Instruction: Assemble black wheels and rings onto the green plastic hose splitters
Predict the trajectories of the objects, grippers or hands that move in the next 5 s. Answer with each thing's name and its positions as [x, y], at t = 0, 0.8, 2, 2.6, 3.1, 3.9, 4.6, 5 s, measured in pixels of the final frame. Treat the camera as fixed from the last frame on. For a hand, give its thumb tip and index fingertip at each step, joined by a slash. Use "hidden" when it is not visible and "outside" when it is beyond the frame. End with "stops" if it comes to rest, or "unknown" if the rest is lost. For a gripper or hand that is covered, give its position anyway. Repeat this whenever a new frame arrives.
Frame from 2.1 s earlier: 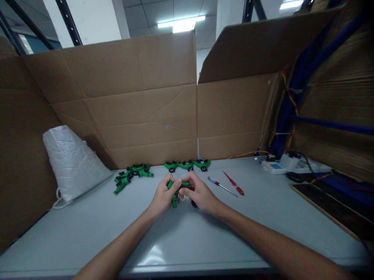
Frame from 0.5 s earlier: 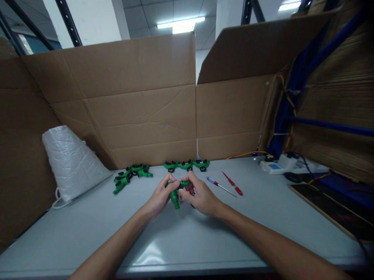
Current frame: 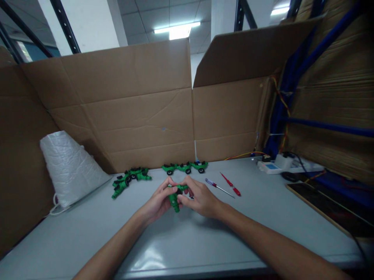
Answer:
green plastic hose splitter: [174, 194] [175, 195] [175, 195] [175, 196] [178, 196] [179, 197] [177, 196] [170, 186]
left hand: [178, 189]/[173, 188] [178, 190]/[176, 188] [178, 189]/[176, 189] [179, 188]/[176, 190] [180, 189]/[179, 190] [179, 191]/[178, 189] [179, 189]/[180, 188] [170, 177]/[171, 175]
right hand: [180, 198]/[180, 190] [182, 191]/[184, 193] [183, 188]/[183, 190] [182, 184]/[184, 188] [183, 184]/[185, 187] [183, 184]/[185, 187] [182, 185]/[183, 186] [184, 183]/[184, 178]

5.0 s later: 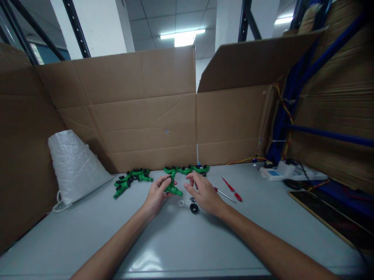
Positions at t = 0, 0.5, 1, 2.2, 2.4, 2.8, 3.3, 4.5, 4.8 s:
left hand: [173, 178]/[173, 177] [173, 179]/[171, 176] [171, 180]/[170, 177] [179, 197]/[173, 187] [179, 197]/[172, 187] [177, 192]/[170, 181] [165, 187]/[165, 186] stops
right hand: [186, 185]/[186, 181] [183, 192]/[183, 192] [189, 186]/[187, 189] [192, 188]/[185, 186] [192, 188]/[185, 187] [192, 186]/[189, 186] [190, 192]/[192, 194] [191, 194]/[191, 197] [191, 194]/[192, 198]

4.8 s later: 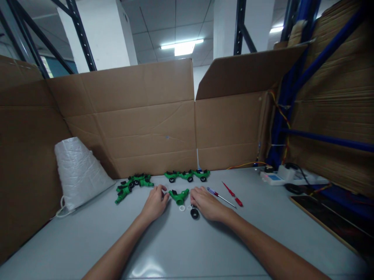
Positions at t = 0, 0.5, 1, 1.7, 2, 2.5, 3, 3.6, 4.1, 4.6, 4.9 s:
left hand: [168, 194]/[167, 192] [168, 194]/[167, 192] [169, 194]/[168, 193] [170, 195]/[168, 193] [169, 193]/[169, 191] [170, 193]/[170, 191] [173, 196]/[176, 188] [173, 196]/[175, 193] stops

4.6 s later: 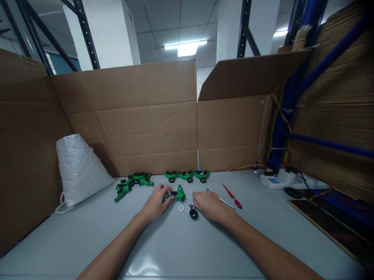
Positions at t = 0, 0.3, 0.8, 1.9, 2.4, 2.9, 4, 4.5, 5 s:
left hand: [174, 198]/[174, 195] [174, 198]/[174, 195] [175, 198]/[174, 195] [173, 193]/[174, 192] [181, 200]/[180, 200] [181, 200]/[181, 200] [178, 196]/[178, 198] stops
right hand: [196, 199]/[197, 202] [197, 199]/[198, 201] [194, 198]/[195, 199] [190, 193]/[186, 192] [182, 197]/[183, 197] [181, 198]/[183, 199] [208, 191]/[205, 185] [208, 191]/[201, 190] [210, 192]/[204, 189]

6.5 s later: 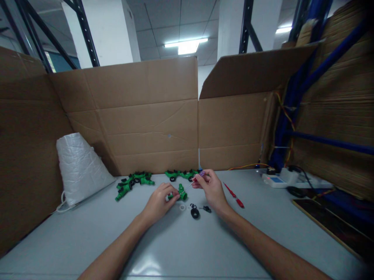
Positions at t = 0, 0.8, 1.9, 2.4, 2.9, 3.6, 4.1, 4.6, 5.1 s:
right hand: [197, 174]/[201, 176] [197, 174]/[201, 176] [196, 175]/[201, 177] [196, 176]/[202, 177] [196, 176]/[202, 177] [196, 176]/[199, 172] [198, 176]/[198, 169] [197, 176]/[200, 174] [196, 176]/[201, 176]

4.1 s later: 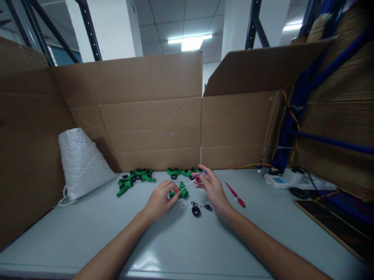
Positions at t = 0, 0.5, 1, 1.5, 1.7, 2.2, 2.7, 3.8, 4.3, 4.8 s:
blue-handled screwdriver: [196, 179] [197, 179] [197, 178] [197, 178] [197, 178] [197, 179] [196, 177] [209, 196] stops
left hand: [179, 193]/[180, 195] [180, 195]/[180, 197] [180, 195]/[181, 197] [180, 196]/[181, 197] [181, 197]/[181, 198] [179, 193]/[180, 195] [173, 193]/[177, 182] [178, 197]/[178, 194] stops
right hand: [200, 174]/[200, 167] [199, 174]/[202, 172] [198, 174]/[203, 174] [198, 174]/[203, 175] [198, 174]/[202, 176] [197, 175]/[202, 176] [195, 179]/[196, 179] [182, 204]/[183, 204] [183, 207]/[181, 211] [185, 205]/[185, 210]

